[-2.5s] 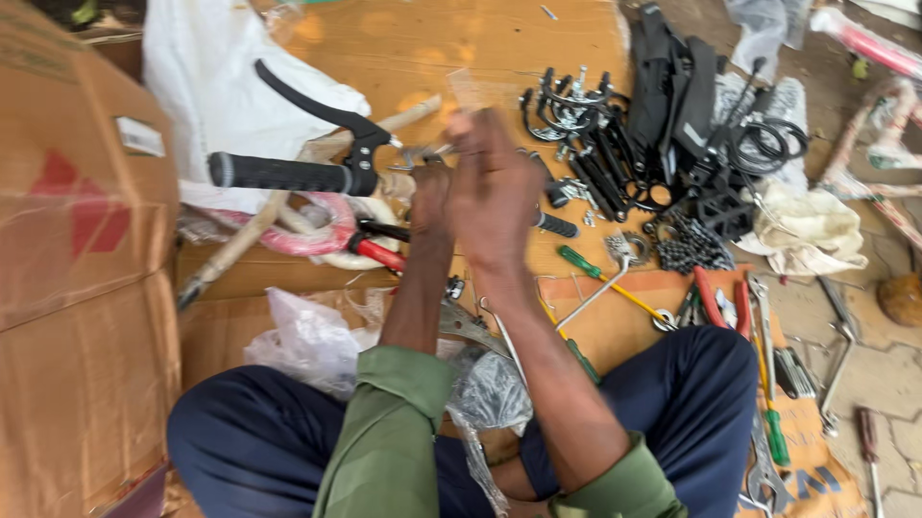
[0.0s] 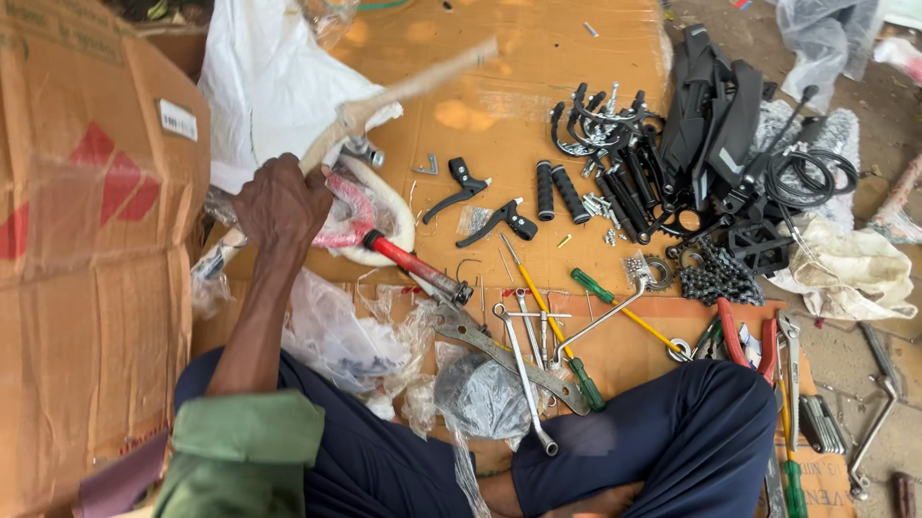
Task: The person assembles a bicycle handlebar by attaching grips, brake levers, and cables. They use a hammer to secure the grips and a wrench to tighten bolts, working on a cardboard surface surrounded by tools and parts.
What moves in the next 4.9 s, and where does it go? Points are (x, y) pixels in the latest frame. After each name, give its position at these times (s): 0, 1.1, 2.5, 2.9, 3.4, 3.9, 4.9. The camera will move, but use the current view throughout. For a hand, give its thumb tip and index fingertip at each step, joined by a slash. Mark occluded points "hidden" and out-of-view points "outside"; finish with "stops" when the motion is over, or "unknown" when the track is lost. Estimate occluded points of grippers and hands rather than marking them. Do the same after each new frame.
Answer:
paper-wrapped handlebar with stem: (329, 144) (533, 161) (479, 158) (489, 165) (491, 159) (484, 149) (479, 155)
clear plastic stem wrap: (360, 147) (520, 229) (496, 227) stops
left hand: (317, 174)/(297, 182) (541, 207)/(520, 150) (524, 198)/(496, 165) (508, 190)/(495, 165) (510, 180)/(495, 156) (510, 182)/(492, 168) (510, 185)/(506, 165)
right hand: (807, 455)/(872, 479) (677, 208)/(704, 183) (568, 159)/(574, 145) (527, 188)/(530, 181) (547, 145)/(544, 146) (634, 156)/(630, 123) (546, 186)/(546, 179)

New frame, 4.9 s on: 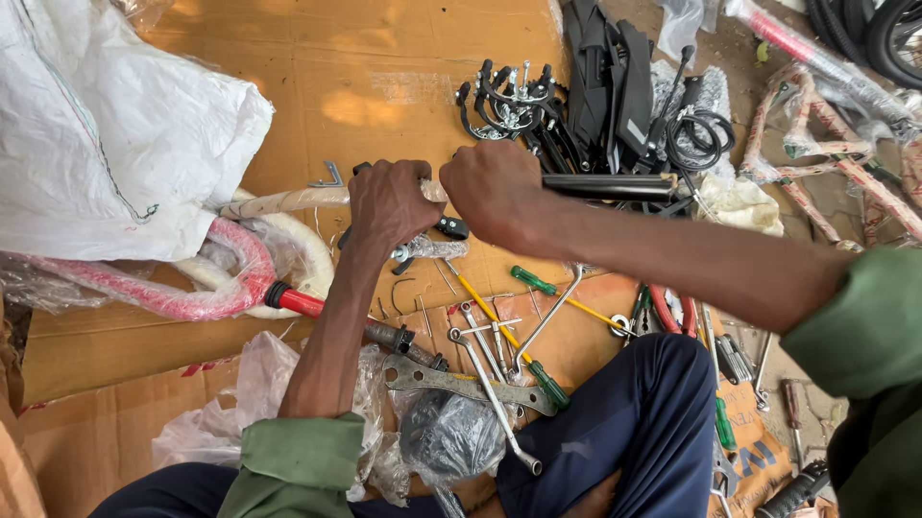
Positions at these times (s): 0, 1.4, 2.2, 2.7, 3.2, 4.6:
paper-wrapped handlebar with stem: (411, 193) (409, 200) (442, 90) (426, 162) (439, 177) (377, 118)
clear plastic stem wrap: (429, 248) (430, 251) (574, 120) (525, 222) (548, 211) (512, 150)
left hand: (437, 203)/(427, 179) (413, 197)/(408, 190) (520, 33)/(492, 64) (471, 99)/(468, 122) (486, 124)/(484, 135) (377, 60)/(389, 84)
right hand: (481, 204)/(480, 196) (622, 235)/(617, 188) (632, 243)/(637, 217) (589, 210)/(587, 181) (493, 191)/(502, 208) (464, 242)/(462, 245)

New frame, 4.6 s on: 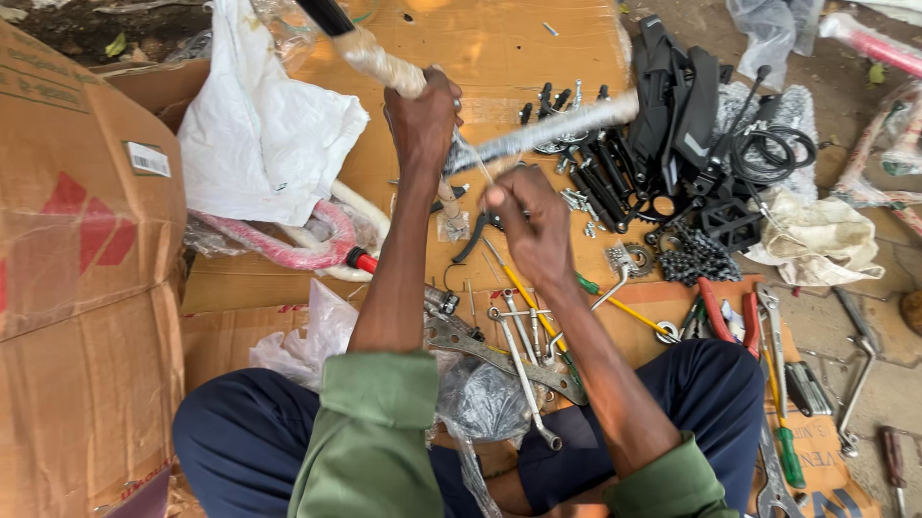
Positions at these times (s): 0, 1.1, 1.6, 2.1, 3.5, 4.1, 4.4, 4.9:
paper-wrapped handlebar with stem: (429, 115) (446, 130) (460, 156) (471, 161) (454, 133) (461, 129) (423, 116) (434, 127)
clear plastic stem wrap: (533, 137) (529, 200) (530, 245) (545, 242) (557, 179) (560, 181) (526, 142) (526, 186)
left hand: (430, 70)/(440, 89) (472, 100)/(473, 134) (487, 127)/(485, 160) (504, 134)/(500, 166) (472, 99)/(480, 125) (476, 93)/(484, 117) (439, 78)/(448, 98) (455, 94)/(460, 121)
right hand: (485, 208)/(483, 211) (496, 174)/(492, 173) (508, 213)/(521, 237) (528, 215)/(558, 237) (532, 216)/(526, 209) (523, 211)/(529, 210) (524, 268)/(516, 267) (527, 197)/(527, 186)

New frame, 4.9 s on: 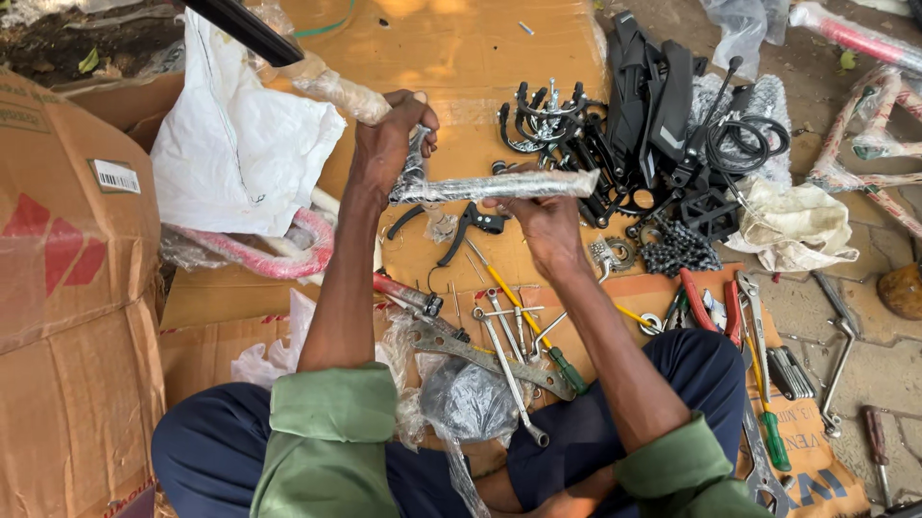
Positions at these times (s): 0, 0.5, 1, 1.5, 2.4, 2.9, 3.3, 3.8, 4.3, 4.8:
paper-wrapped handlebar with stem: (403, 132) (379, 164) (397, 166) (424, 156) (407, 132) (423, 147) (426, 154) (436, 169) (469, 175) (447, 148)
clear plastic stem wrap: (497, 186) (458, 244) (471, 254) (525, 131) (479, 78) (470, 256) (473, 259) (483, 275) (492, 290) (510, 249)
left hand: (420, 99)/(427, 125) (404, 133)/(410, 161) (419, 140)/(426, 163) (464, 117)/(455, 135) (434, 88)/(428, 114) (444, 101)/(450, 148) (451, 108)/(434, 157) (464, 123)/(440, 175) (512, 146)/(486, 177) (484, 109)/(477, 150)
right hand: (500, 196)/(499, 185) (553, 203)/(531, 198) (551, 240)/(532, 227) (524, 169)/(523, 153) (484, 181)/(481, 185) (459, 181)/(443, 194) (460, 181)/(448, 184) (461, 189)/(457, 192) (497, 209)/(494, 203) (479, 326)/(477, 313)

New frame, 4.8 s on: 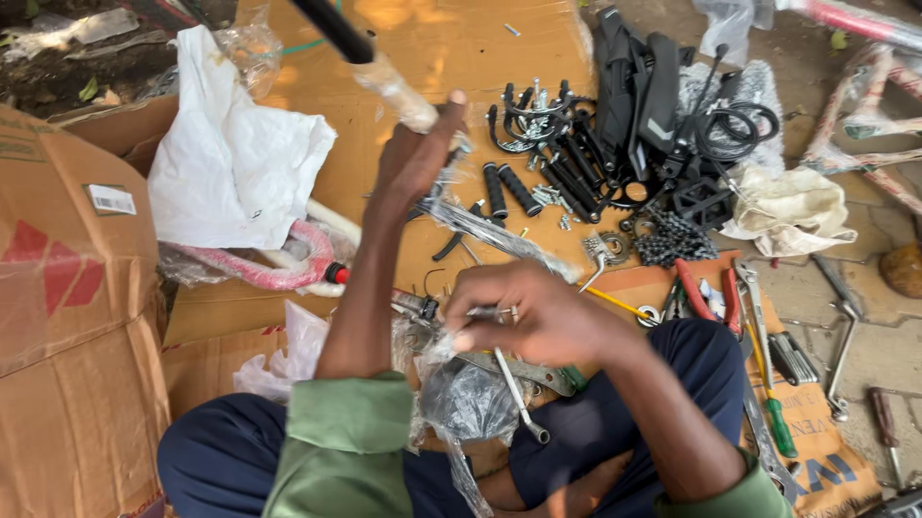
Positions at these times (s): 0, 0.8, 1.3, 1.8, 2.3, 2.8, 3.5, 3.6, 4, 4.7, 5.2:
paper-wrapped handlebar with stem: (432, 141) (407, 133) (401, 132) (407, 133) (410, 143) (393, 145) (398, 137) (397, 130) (414, 127) (418, 130) (397, 128)
clear plastic stem wrap: (497, 239) (506, 142) (514, 140) (519, 131) (509, 176) (496, 205) (502, 204) (502, 180) (513, 184) (516, 193) (508, 186)
left hand: (465, 100)/(463, 142) (432, 93)/(415, 139) (425, 90)/(413, 131) (431, 92)/(419, 134) (427, 105)/(429, 131) (404, 101)/(418, 132) (410, 102)/(426, 135) (404, 94)/(420, 129) (426, 94)/(440, 127) (431, 104)/(444, 133) (405, 100)/(423, 129)
right hand: (466, 316)/(464, 303) (449, 154)/(447, 144) (488, 207)/(471, 193) (500, 194)/(479, 192) (555, 84)/(554, 79) (508, 190)/(493, 175) (565, 128)/(564, 117) (585, 92)/(590, 96) (571, 149)/(575, 118) (541, 167)/(522, 166) (592, 127)/(588, 107)

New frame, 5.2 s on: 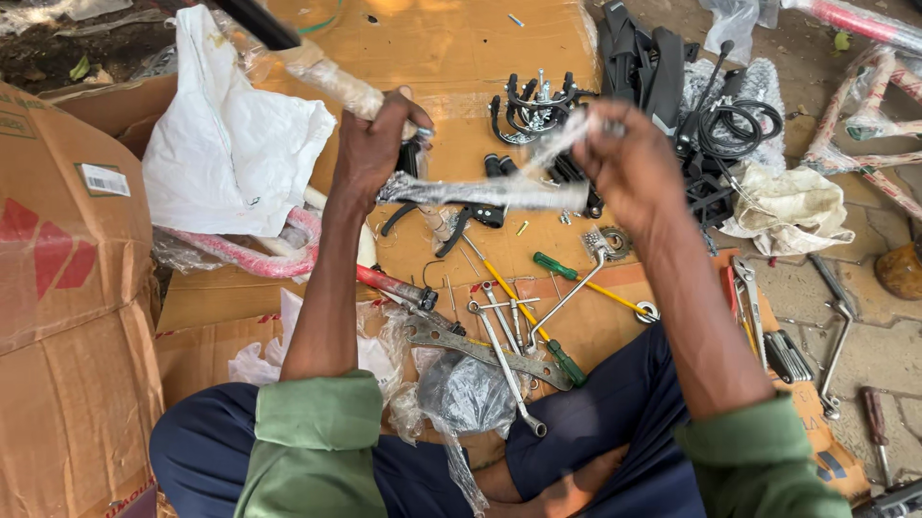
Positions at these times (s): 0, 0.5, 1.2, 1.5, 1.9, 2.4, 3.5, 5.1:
paper-wrapped handlebar with stem: (395, 127) (384, 125) (407, 125) (413, 125) (400, 128) (422, 122) (405, 130) (426, 145)
clear plastic stem wrap: (504, 187) (495, 187) (512, 182) (542, 173) (501, 178) (527, 175) (425, 241) (476, 174)
left hand: (403, 99)/(421, 128) (388, 93)/(410, 125) (416, 94)/(431, 126) (427, 100)/(439, 128) (408, 102)/(423, 122) (433, 90)/(445, 123) (433, 83)/(417, 141) (448, 131)/(438, 149)
right hand: (587, 130)/(585, 110) (589, 225)/(569, 213) (599, 183)/(608, 176) (643, 153)/(654, 151) (792, 119)/(761, 117) (609, 166)/(614, 158) (459, 271)/(460, 268) (474, 192)/(484, 191)

